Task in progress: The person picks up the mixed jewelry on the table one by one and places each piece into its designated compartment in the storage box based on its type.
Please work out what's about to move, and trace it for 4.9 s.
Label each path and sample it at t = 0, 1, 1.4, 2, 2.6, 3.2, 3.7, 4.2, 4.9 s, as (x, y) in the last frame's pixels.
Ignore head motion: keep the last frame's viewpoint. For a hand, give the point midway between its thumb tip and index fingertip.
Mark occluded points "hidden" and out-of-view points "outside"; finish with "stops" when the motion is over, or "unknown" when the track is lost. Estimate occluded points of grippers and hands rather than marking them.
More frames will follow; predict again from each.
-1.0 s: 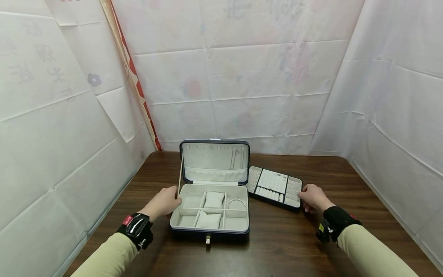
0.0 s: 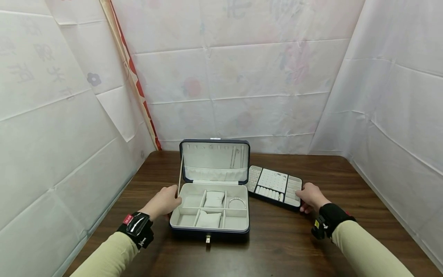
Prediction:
compartmented jewelry tray: (274, 187) (274, 187) (276, 186) (279, 185) (282, 184) (287, 184) (286, 189) stops
left hand: (172, 201) (173, 200) (172, 200) (172, 200) (172, 200) (172, 196) (184, 187) (217, 188) (240, 186)
right hand: (296, 197) (295, 197) (296, 196) (302, 197) (308, 195) (313, 194) stops

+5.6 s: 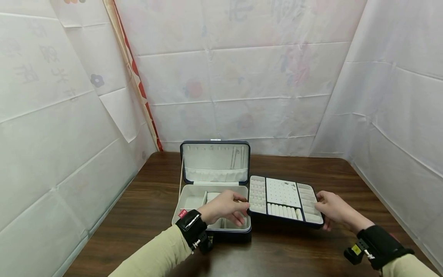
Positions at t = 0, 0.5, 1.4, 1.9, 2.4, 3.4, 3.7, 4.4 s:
compartmented jewelry tray: (284, 200) (284, 201) (277, 200) (272, 199) (265, 199) (252, 197) (247, 196) (235, 195)
left hand: (245, 206) (245, 208) (240, 205) (233, 204) (226, 205) (211, 204) (207, 204) (196, 204)
right hand: (312, 204) (310, 206) (305, 205) (297, 203) (291, 201) (278, 199) (273, 198) (262, 199)

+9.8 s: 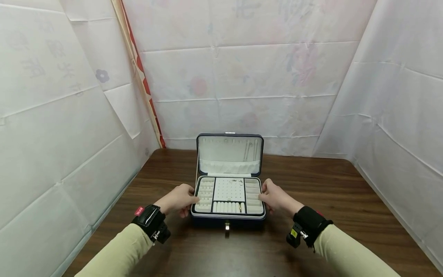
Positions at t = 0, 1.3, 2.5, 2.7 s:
left hand: (192, 200) (191, 170) unknown

